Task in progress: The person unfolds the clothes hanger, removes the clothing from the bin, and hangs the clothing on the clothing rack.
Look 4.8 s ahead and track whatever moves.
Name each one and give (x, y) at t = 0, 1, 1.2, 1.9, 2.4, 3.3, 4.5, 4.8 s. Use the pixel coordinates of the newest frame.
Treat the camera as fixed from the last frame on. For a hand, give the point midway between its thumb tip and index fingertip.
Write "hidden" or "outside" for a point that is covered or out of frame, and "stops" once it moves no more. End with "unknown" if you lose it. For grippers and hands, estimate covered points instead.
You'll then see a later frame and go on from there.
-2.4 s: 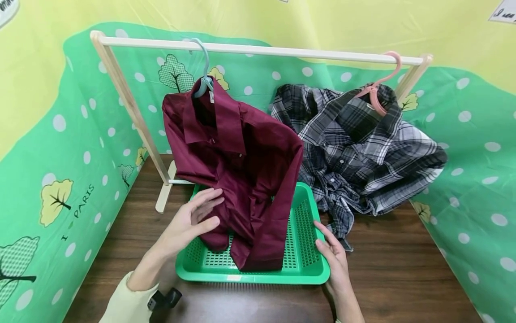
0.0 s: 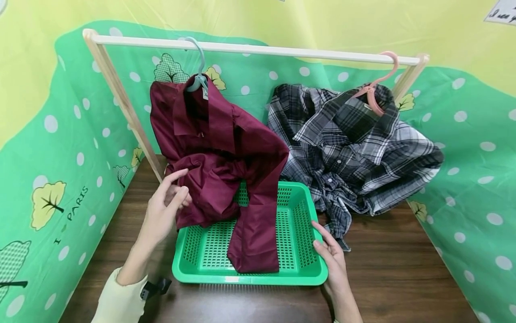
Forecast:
left hand: (193, 179) (214, 190) (210, 180) (195, 164) (195, 173) (211, 183) (189, 167) (201, 170)

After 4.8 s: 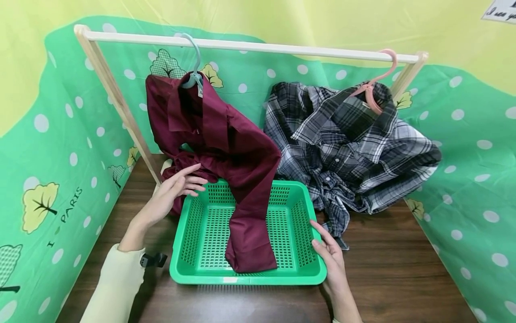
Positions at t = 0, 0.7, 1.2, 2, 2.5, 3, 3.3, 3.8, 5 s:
maroon shirt on a blue hanger: (214, 154) (212, 154) (213, 155) (213, 156) (213, 156) (214, 156) (214, 155) (213, 154) (201, 149)
left hand: (198, 170) (188, 168) (188, 172) (238, 226) (247, 236) (247, 242) (237, 223) (214, 199) (196, 178)

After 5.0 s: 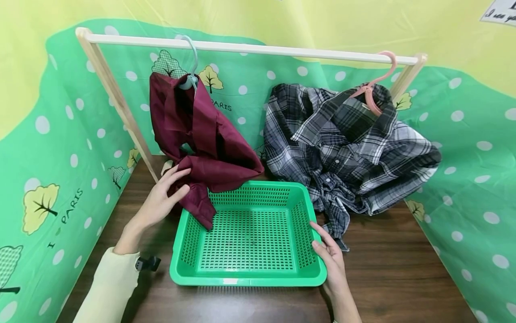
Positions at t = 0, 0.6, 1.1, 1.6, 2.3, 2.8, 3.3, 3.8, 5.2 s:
left hand: (196, 179) (193, 199) (195, 204) (192, 200) (187, 188) (180, 164) (190, 175) (190, 187) (161, 178)

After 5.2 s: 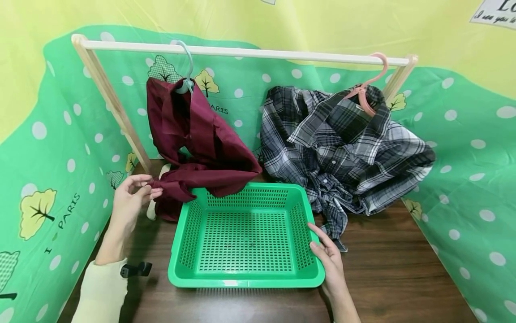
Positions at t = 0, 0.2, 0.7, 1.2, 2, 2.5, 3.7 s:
left hand: (158, 181) (159, 181) (171, 185) (173, 193) (195, 163) (214, 154) (189, 214)

